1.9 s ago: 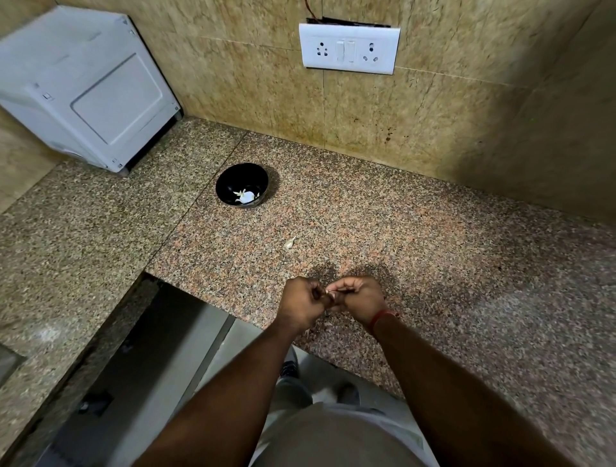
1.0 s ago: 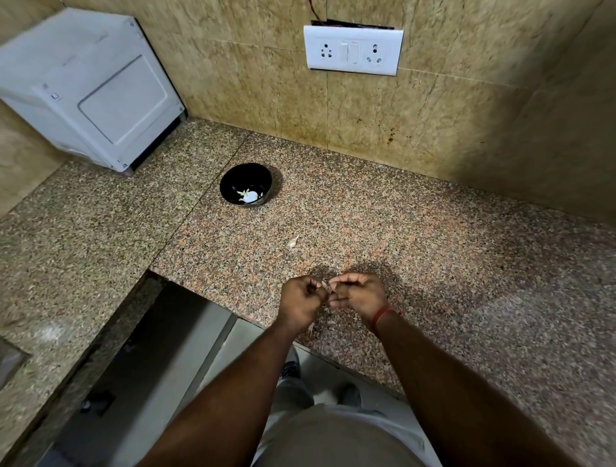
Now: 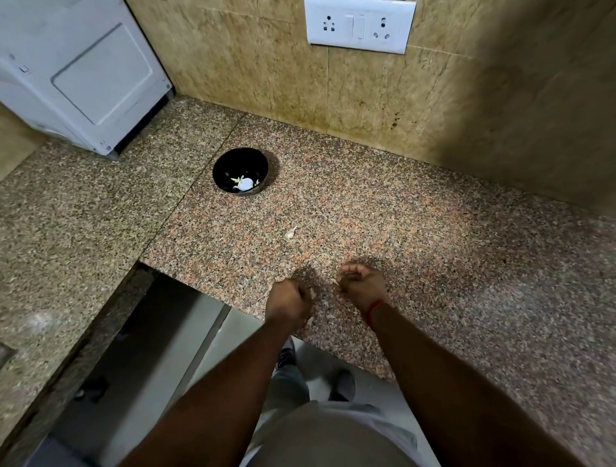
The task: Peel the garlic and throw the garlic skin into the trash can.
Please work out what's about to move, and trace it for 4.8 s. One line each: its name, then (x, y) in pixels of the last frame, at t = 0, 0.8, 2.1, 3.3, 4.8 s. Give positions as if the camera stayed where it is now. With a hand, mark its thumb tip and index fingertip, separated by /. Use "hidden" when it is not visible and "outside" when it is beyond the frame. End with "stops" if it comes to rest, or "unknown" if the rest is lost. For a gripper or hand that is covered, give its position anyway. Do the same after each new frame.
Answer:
small garlic clove: (337, 282) (336, 266) (336, 266) hidden hidden
papery garlic skin pieces: (312, 293) (303, 300) (282, 346) (195, 378) outside
left hand: (302, 291)/(305, 299) (304, 312)/(296, 316) (291, 338)/(286, 343) (186, 395)/(184, 405) outside
right hand: (341, 283)/(341, 274) (329, 304)/(309, 292) (341, 325)/(329, 321) (194, 393)/(184, 400) outside

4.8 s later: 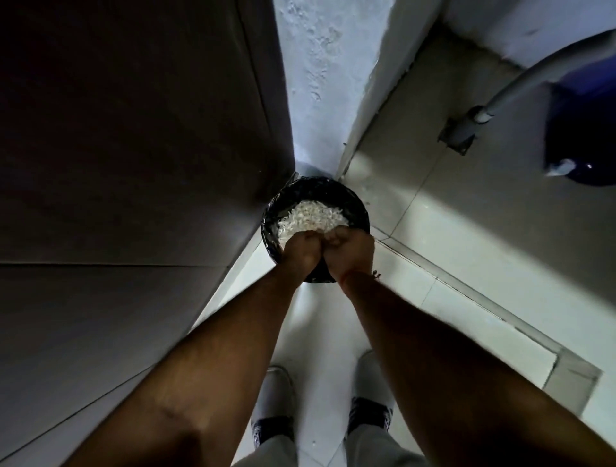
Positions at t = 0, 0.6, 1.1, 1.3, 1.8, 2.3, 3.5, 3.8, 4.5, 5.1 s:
left hand: (323, 237)/(325, 246) (293, 213)/(316, 223) (390, 273)/(369, 268) unknown
right hand: (328, 248)/(322, 245) (311, 256)/(318, 225) (410, 312)/(416, 255) outside unknown

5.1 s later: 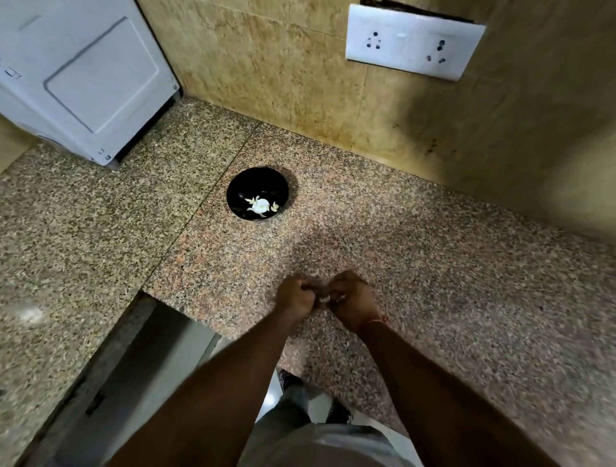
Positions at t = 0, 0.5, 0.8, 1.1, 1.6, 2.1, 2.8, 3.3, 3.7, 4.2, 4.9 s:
garlic clove with long pointed tip: (325, 299) (343, 311) (345, 316) (339, 318) (328, 305) (327, 309) (342, 307) (356, 307) (366, 314) (366, 313) (348, 312)
left hand: (314, 300)/(320, 292) (334, 318)/(338, 309) (341, 327)/(341, 318) (337, 330)/(337, 321) (324, 318)/(324, 314) (322, 319)/(325, 316) (341, 325)/(336, 314) (354, 323)/(350, 317) (363, 327)/(368, 322) (357, 325)/(365, 322) (342, 314)/(342, 313)
right hand: (332, 304)/(323, 296) (353, 323)/(346, 309) (352, 330)/(349, 315) (345, 331)/(346, 318) (334, 323)/(332, 299) (331, 319)/(331, 301) (349, 323)/(346, 301) (359, 321)/(359, 308) (368, 322)/(368, 313) (370, 322)/(370, 313) (356, 315)/(356, 309)

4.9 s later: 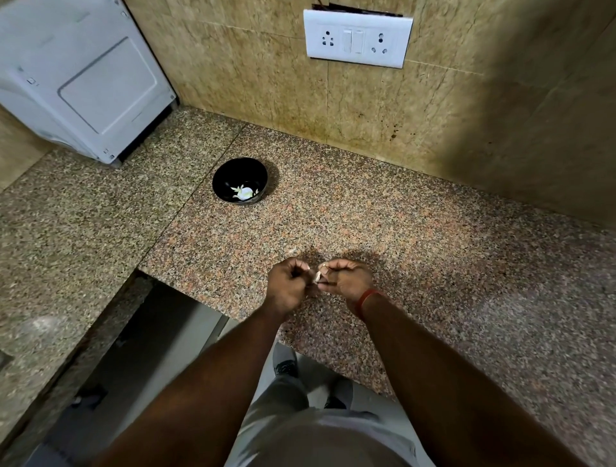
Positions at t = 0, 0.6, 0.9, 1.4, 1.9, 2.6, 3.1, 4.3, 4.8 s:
garlic clove with long pointed tip: (318, 276) (300, 247) stops
thin garlic clove: (306, 268) (282, 256) (293, 268) (317, 314) (319, 318) (318, 317) (317, 318) (316, 295) (323, 287)
left hand: (311, 278)/(310, 276) (280, 265)/(281, 259) (286, 277)/(290, 270) (306, 313)/(311, 308) (311, 322)/(304, 325) (315, 320)/(301, 328) (310, 321)/(299, 327) (311, 301)/(313, 303) (316, 292)/(316, 293)
right hand: (323, 277)/(323, 272) (303, 253)/(305, 246) (304, 260)/(300, 255) (326, 312)/(327, 315) (328, 317)/(324, 317) (322, 316)/(324, 316) (324, 315)/(324, 314) (325, 299)/(319, 298) (329, 290)/(325, 285)

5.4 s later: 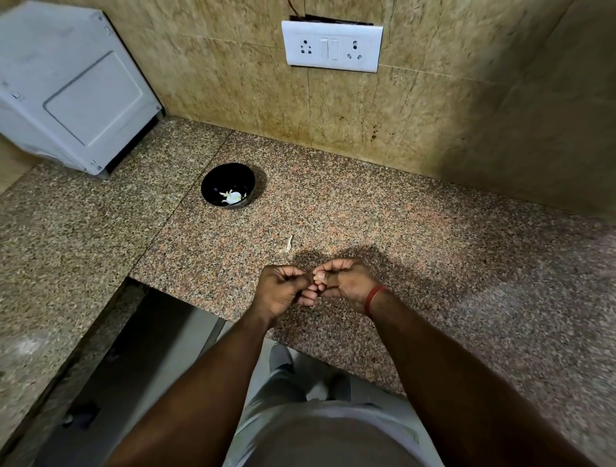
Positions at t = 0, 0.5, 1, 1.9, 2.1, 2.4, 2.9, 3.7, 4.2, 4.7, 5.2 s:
thin garlic clove: (318, 278) (310, 275) (308, 272) (317, 266) (322, 261) (326, 266) (325, 266) (327, 261) (330, 256) (325, 256) (323, 258)
left hand: (312, 279)/(311, 283) (306, 277)/(307, 280) (304, 276)/(306, 279) (310, 272)/(311, 277) (307, 271)/(309, 276) (306, 272)/(312, 278) (319, 270)/(320, 269) (323, 267)/(325, 268) (324, 260)/(325, 262) (319, 260)/(320, 262) (318, 261)/(318, 264)
right hand: (317, 279)/(315, 274) (313, 277)/(312, 270) (311, 274)/(310, 268) (322, 273)/(321, 262) (327, 268)/(323, 257) (330, 271)/(324, 263) (330, 272)/(328, 265) (331, 267)/(330, 261) (335, 262)/(333, 256) (334, 261)/(328, 258) (331, 261)/(326, 257)

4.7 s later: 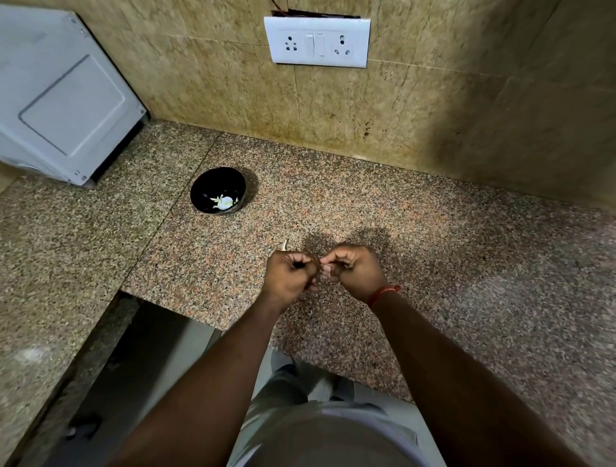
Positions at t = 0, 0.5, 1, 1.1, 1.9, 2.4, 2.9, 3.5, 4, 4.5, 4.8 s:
thin garlic clove: (321, 263) (318, 265) (317, 263) (319, 264) (331, 264) (329, 265) (325, 267) (324, 277) (318, 281) (318, 274) (318, 271)
left hand: (314, 268)/(315, 269) (313, 269)/(313, 272) (312, 267)/(313, 271) (314, 267)/(315, 272) (311, 275)/(320, 277) (320, 281)/(318, 281) (324, 277)/(321, 281) (311, 287)/(313, 293) (313, 283)/(314, 288) (315, 279)/(312, 283) (314, 277)/(314, 280)
right hand: (330, 268)/(324, 265) (326, 268)/(321, 265) (323, 270)/(317, 263) (324, 272)/(319, 264) (336, 266)/(337, 261) (334, 267)/(334, 263) (331, 269)/(332, 264) (327, 283)/(327, 276) (321, 287)/(320, 281) (323, 280)/(317, 277) (324, 276)/(319, 272)

